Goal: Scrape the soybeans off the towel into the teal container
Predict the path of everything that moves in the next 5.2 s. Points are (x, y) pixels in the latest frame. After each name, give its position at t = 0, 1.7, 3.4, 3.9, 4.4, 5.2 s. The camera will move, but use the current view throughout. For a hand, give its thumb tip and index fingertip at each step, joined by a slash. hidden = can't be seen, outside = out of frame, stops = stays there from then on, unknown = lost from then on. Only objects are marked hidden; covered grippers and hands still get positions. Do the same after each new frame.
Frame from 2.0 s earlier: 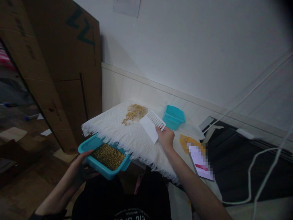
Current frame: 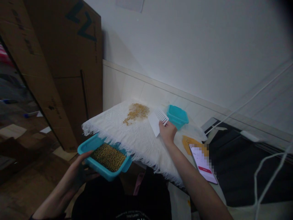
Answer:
teal container with soybeans: hidden (107, 158) (111, 162) stops
white slotted scraper: (157, 122) (134, 118) (142, 116) (135, 120) (137, 120) (133, 119)
loose soybeans: (132, 114) (135, 110) (133, 120) (131, 125) (129, 125) (128, 127)
right hand: (161, 121)/(160, 124) (139, 120)/(139, 121) (147, 119)/(151, 126) (141, 121)/(145, 128) (142, 122)/(146, 128) (138, 122)/(139, 125)

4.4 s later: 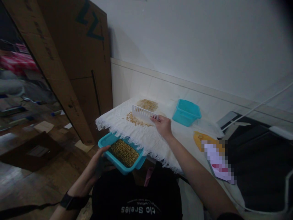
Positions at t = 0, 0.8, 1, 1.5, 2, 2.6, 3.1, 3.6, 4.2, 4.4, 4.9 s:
teal container with soybeans: (122, 153) (123, 155) (122, 153) (122, 154) (128, 157) (132, 160) (133, 162) (137, 163) (134, 162) stops
white slotted scraper: (145, 116) (141, 114) (132, 113) (148, 118) (162, 119) (164, 124) (166, 130) (167, 132) stops
left hand: (111, 146)/(112, 146) (112, 147)/(112, 147) (111, 147)/(112, 148) (112, 146)/(112, 147) (117, 148)/(117, 148) (122, 150)/(121, 149) (122, 154)/(122, 153) (128, 156)/(124, 152) (126, 154)/(123, 151) stops
right hand: (150, 117)/(154, 123) (146, 117)/(147, 120) (136, 117)/(137, 118) (151, 119)/(153, 120) (166, 121)/(168, 124) (171, 129)/(170, 132) (172, 135)/(170, 135) (174, 137)/(176, 143) (176, 136)/(179, 144) (174, 138)/(175, 143) (175, 138)/(176, 143)

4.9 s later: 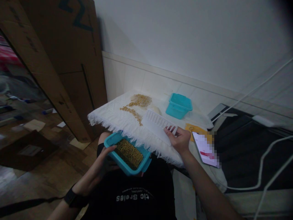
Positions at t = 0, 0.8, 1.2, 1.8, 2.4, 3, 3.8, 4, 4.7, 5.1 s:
white slotted scraper: (160, 124) (154, 128) (154, 126) (159, 122) (156, 123) (152, 125) (148, 136) (150, 126) (154, 119) (152, 121)
loose soybeans: (133, 112) (131, 112) (131, 112) (131, 112) (131, 113) (129, 111) stops
right hand: (165, 129)/(166, 134) (160, 131)/(159, 134) (160, 129)/(161, 131) (164, 125)/(164, 127) (161, 126)/(162, 130) (158, 128)/(158, 129) (155, 138)/(153, 138) (158, 128)/(157, 128) (159, 121)/(159, 122) (156, 123)/(157, 123)

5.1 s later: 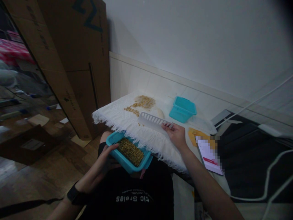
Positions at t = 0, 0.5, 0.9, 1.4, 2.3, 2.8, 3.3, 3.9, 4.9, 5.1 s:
white slotted scraper: (156, 123) (153, 126) (153, 127) (158, 120) (156, 120) (155, 122) (155, 123) (151, 121) (147, 131) (147, 131)
right hand: (161, 125)/(161, 125) (158, 128)/(159, 128) (159, 131)/(159, 131) (163, 124)/(163, 125) (161, 122)/(161, 125) (160, 123)/(161, 126) (161, 125)/(162, 127) (157, 124)/(157, 125) (154, 134)/(154, 134) (155, 131)/(155, 133)

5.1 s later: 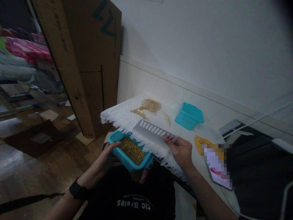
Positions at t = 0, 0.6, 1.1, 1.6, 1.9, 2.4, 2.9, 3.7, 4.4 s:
white slotted scraper: (154, 134) (160, 124) (158, 127) (155, 127) (151, 130) (149, 137) (154, 118) (150, 119) (152, 125)
loose soybeans: (141, 114) (139, 113) (138, 114) (137, 113) (139, 114) (138, 113) stops
right hand: (163, 136)/(162, 137) (164, 126)/(164, 130) (163, 130)/(163, 134) (161, 131)/(161, 132) (157, 132)/(157, 132) (158, 140)/(157, 139) (159, 120)/(159, 126) (155, 120)/(156, 127) (157, 127)/(157, 130)

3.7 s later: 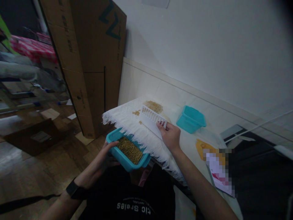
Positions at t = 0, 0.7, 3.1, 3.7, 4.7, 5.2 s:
white slotted scraper: (153, 121) (154, 127) (156, 124) (164, 119) stops
right hand: (158, 123)/(158, 130) (160, 130)/(159, 133) (160, 125)/(161, 126) (168, 119)/(168, 121) stops

